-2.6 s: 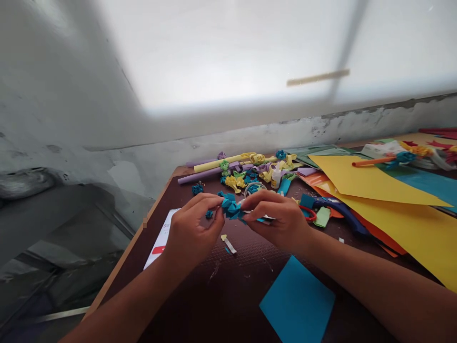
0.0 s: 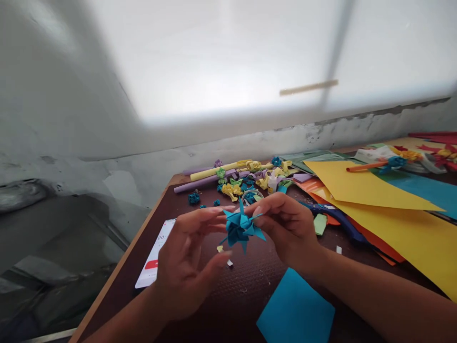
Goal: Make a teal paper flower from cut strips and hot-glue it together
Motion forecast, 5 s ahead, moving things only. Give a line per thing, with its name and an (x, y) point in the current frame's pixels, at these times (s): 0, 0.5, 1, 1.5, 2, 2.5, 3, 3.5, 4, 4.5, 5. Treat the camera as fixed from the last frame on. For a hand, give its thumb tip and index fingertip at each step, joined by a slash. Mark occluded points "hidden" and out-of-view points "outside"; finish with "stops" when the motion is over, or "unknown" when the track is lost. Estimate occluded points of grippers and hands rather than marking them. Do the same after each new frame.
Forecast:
teal paper flower: (241, 227) (230, 219) (233, 225) (230, 215) (231, 217) (230, 212) (232, 214) (233, 219) (233, 216) (232, 216) (233, 220)
left hand: (226, 247)/(220, 212) (229, 228)/(231, 210) (237, 233)/(236, 218) (234, 226)/(227, 210) (230, 227)/(228, 209) (226, 221)/(220, 209) (224, 221)/(223, 219) (222, 223)/(225, 222) (212, 227)/(230, 220) (216, 226)/(229, 219) (219, 226)/(227, 225)
right hand: (254, 220)/(257, 216) (247, 217)/(244, 203) (243, 221)/(235, 216) (242, 219)/(234, 210) (239, 223)/(234, 211) (238, 223)/(239, 207) (241, 224)/(245, 209) (241, 234)/(249, 225) (242, 225)/(247, 204) (239, 227)/(236, 210) (236, 229)/(231, 214)

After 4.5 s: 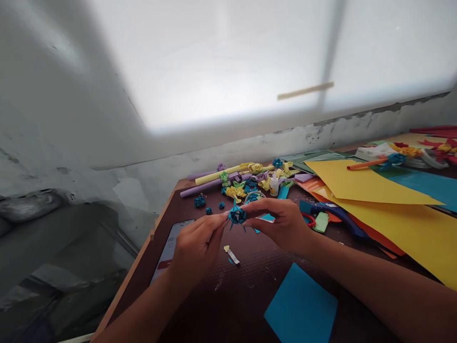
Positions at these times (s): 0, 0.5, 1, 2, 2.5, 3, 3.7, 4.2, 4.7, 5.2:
teal paper flower: (237, 215) (239, 219) (239, 218) (243, 229) (243, 234) (244, 248) (244, 249) (243, 242) (244, 250) (242, 248)
left hand: (222, 225)/(234, 219) (226, 225)/(232, 224) (223, 229)/(234, 225) (233, 235)/(243, 229) (240, 232)/(240, 229) (244, 242)/(240, 237) (246, 241)/(239, 239) (174, 266)/(156, 264) (175, 273)/(153, 270) (179, 239)/(162, 248)
right hand: (244, 225)/(241, 209) (242, 227)/(236, 213) (246, 213)/(246, 204) (247, 232)/(243, 225) (244, 229)/(241, 228) (243, 235)/(245, 237) (243, 243)/(242, 239) (241, 234)/(246, 236) (241, 242)/(247, 244) (242, 239)/(248, 240)

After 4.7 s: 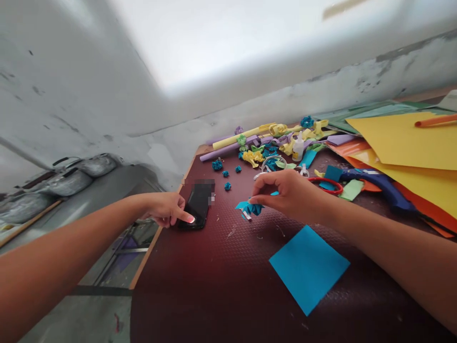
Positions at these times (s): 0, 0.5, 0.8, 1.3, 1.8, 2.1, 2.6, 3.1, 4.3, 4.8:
teal paper flower: (251, 208) (249, 206) (254, 186) (247, 184) (250, 187) (250, 186) (249, 185) (250, 187) (243, 180) (248, 184)
left hand: (195, 220)/(179, 216) (195, 195)/(183, 200) (263, 202)/(259, 164) (250, 189)/(251, 178) (251, 192)/(253, 181) (252, 190)/(253, 181) (256, 189)/(250, 181) (260, 191)/(253, 182) (246, 180)/(243, 172) (253, 185)/(251, 176)
right hand: (249, 201)/(255, 203) (251, 198)/(256, 200) (255, 179)/(265, 181) (254, 180)/(252, 179) (257, 184)/(251, 183) (257, 183)/(250, 182) (256, 183)/(247, 179) (257, 185)/(251, 184) (255, 179)/(244, 173) (258, 187)/(253, 184)

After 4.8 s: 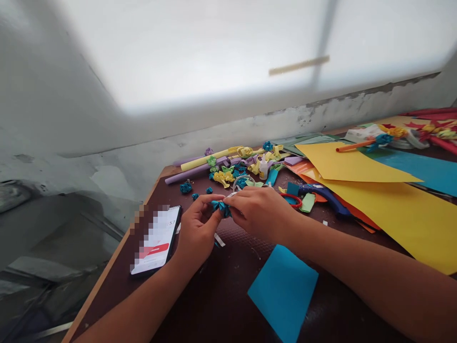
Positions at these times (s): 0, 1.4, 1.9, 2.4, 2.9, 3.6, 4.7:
right hand: (232, 209)/(226, 207) (221, 204)/(226, 194) (223, 204)/(230, 197) (224, 204)/(232, 196) (225, 211)/(232, 205) (226, 204)/(225, 204) (328, 197)/(332, 191)

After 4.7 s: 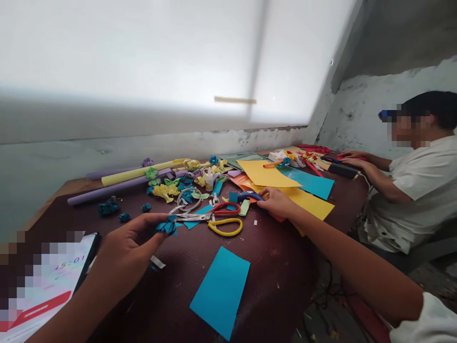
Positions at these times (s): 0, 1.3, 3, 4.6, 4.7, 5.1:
teal paper flower: hidden (230, 201) (199, 221) hidden (175, 230) (175, 230)
blue hot glue gun: (256, 196) (256, 190) (273, 179) (274, 179) (274, 181) (266, 177)
right hand: (258, 203)/(260, 198) (255, 198)/(249, 188) (275, 192)/(283, 197) (279, 189)/(278, 192) (278, 191)/(279, 194) (271, 189)/(270, 189)

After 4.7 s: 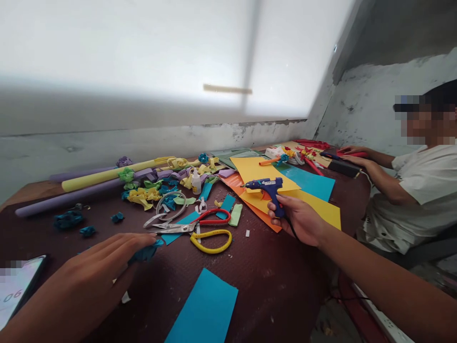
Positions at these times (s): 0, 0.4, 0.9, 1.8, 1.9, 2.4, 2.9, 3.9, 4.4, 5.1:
teal paper flower: (146, 252) (145, 252) (144, 254) (144, 251) (138, 249) (128, 234) (151, 252) (152, 247) (149, 248) (148, 250)
blue hot glue gun: (270, 188) (261, 182) (246, 188) (254, 202) stops
left hand: (140, 259)/(155, 242) (141, 258)/(156, 243) (140, 259)/(155, 242) (132, 259)/(152, 241) (135, 254)/(149, 237) (130, 235)/(129, 225) (156, 253)/(156, 244) (159, 244)/(156, 237) (151, 250)/(161, 226) (152, 250)/(162, 236)
right hand: (275, 198)/(276, 202) (267, 196)/(266, 195) (245, 181)/(251, 196) (254, 190)/(269, 198) (247, 183)/(264, 192) (154, 239)/(147, 225) (158, 243)/(156, 240) (151, 241)/(161, 234) (153, 241)/(167, 236) (162, 240)/(156, 241)

